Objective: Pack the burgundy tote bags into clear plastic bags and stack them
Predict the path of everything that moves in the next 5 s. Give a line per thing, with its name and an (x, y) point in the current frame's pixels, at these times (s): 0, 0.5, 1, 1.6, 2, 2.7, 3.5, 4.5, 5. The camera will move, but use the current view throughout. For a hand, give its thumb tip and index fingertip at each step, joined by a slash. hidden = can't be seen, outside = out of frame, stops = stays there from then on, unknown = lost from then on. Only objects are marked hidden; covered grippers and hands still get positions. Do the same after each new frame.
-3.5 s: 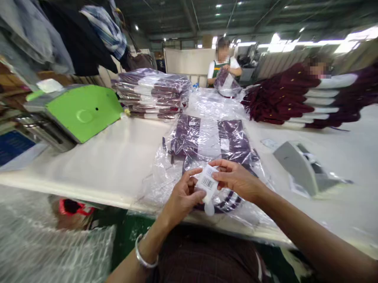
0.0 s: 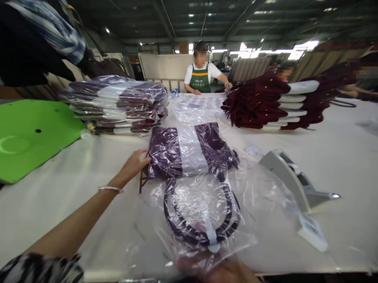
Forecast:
burgundy tote bag in clear plastic bag: (194, 173) (191, 177) (191, 168) (191, 168) (198, 168) (200, 167) (195, 167) (193, 187) (189, 196)
left hand: (153, 158)/(151, 151) (149, 196)/(147, 196) (154, 154)/(152, 147) (168, 147)/(164, 140) (168, 147)/(163, 140) (168, 135)/(163, 130) (150, 182)/(151, 168) outside/(119, 249) outside

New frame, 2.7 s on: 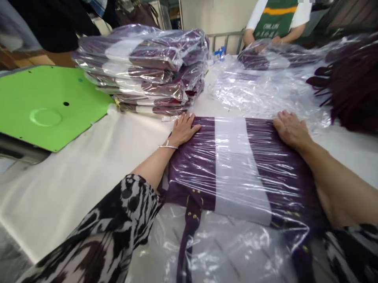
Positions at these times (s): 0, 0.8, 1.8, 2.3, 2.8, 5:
burgundy tote bag in clear plastic bag: (239, 185) (239, 211) outside outside (238, 241) (241, 216)
left hand: (200, 127)/(194, 117) (162, 201)/(167, 178) outside outside (172, 224)/(175, 214) (209, 201)/(208, 201)
right hand: (274, 122)/(276, 117) (195, 212)/(194, 183) outside outside (216, 255)/(222, 252) unknown

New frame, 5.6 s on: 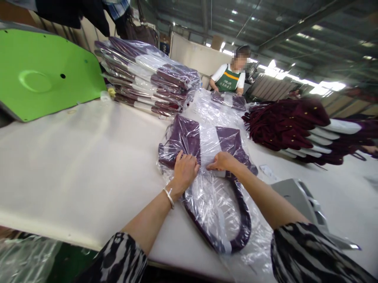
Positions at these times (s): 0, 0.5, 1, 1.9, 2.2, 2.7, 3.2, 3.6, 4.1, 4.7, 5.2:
burgundy tote bag in clear plastic bag: (211, 165) (210, 165) (212, 165) (212, 164) (212, 163) (212, 165) (211, 162) (206, 164) (203, 168) (203, 186) (205, 192)
left hand: (198, 164)/(196, 165) (197, 163)/(196, 165) (200, 163)/(200, 161) (205, 173)/(208, 170) (203, 172)/(207, 172) (202, 173)/(207, 172) (200, 170)/(208, 165) (161, 161)/(150, 150) (169, 138)/(166, 125) outside/(189, 259) outside
right hand: (207, 169)/(217, 169) (220, 172)/(213, 161) (212, 177)/(212, 163) (210, 181)/(208, 163) (228, 175)/(215, 166) (229, 155)/(232, 141) (209, 162)/(220, 145) (244, 160)/(252, 160) (236, 170)/(238, 172) outside (202, 269)/(199, 254)

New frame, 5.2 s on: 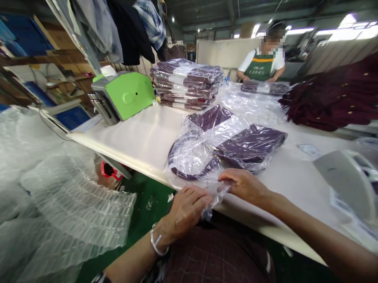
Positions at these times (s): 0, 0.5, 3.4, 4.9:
burgundy tote bag in clear plastic bag: (221, 141) (222, 144) (219, 139) (210, 139)
left hand: (204, 206)/(212, 200) (203, 205)/(203, 193) (206, 137)/(207, 138) (208, 135)/(206, 137)
right hand: (221, 185)/(220, 181) (235, 185)/(233, 184) (267, 154)/(264, 152) outside

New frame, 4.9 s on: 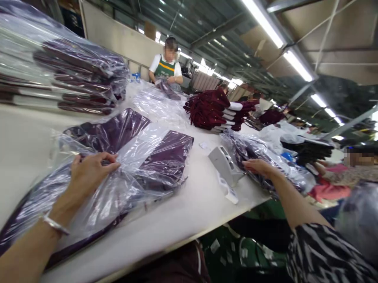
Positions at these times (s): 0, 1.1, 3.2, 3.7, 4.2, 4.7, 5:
burgundy tote bag in clear plastic bag: (121, 165) (135, 161) (134, 166) (133, 165) (126, 166) (115, 168) (108, 173)
left hand: (116, 161)/(114, 164) (114, 165)/(114, 164) (95, 139)/(89, 142) (99, 141)/(97, 140) unknown

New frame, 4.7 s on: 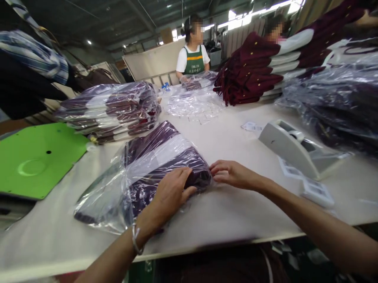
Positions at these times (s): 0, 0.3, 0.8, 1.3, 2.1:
burgundy tote bag in clear plastic bag: (151, 173) (149, 176) (150, 178) (148, 179) (111, 195)
left hand: (193, 187)/(194, 171) (195, 183)/(200, 175) (201, 180)/(202, 182) (204, 194)/(203, 178) (156, 194)/(161, 187)
right hand: (214, 181)/(210, 178) (210, 180)/(209, 184) (206, 176)/(205, 180) (214, 178)/(201, 179) (162, 204)/(141, 189)

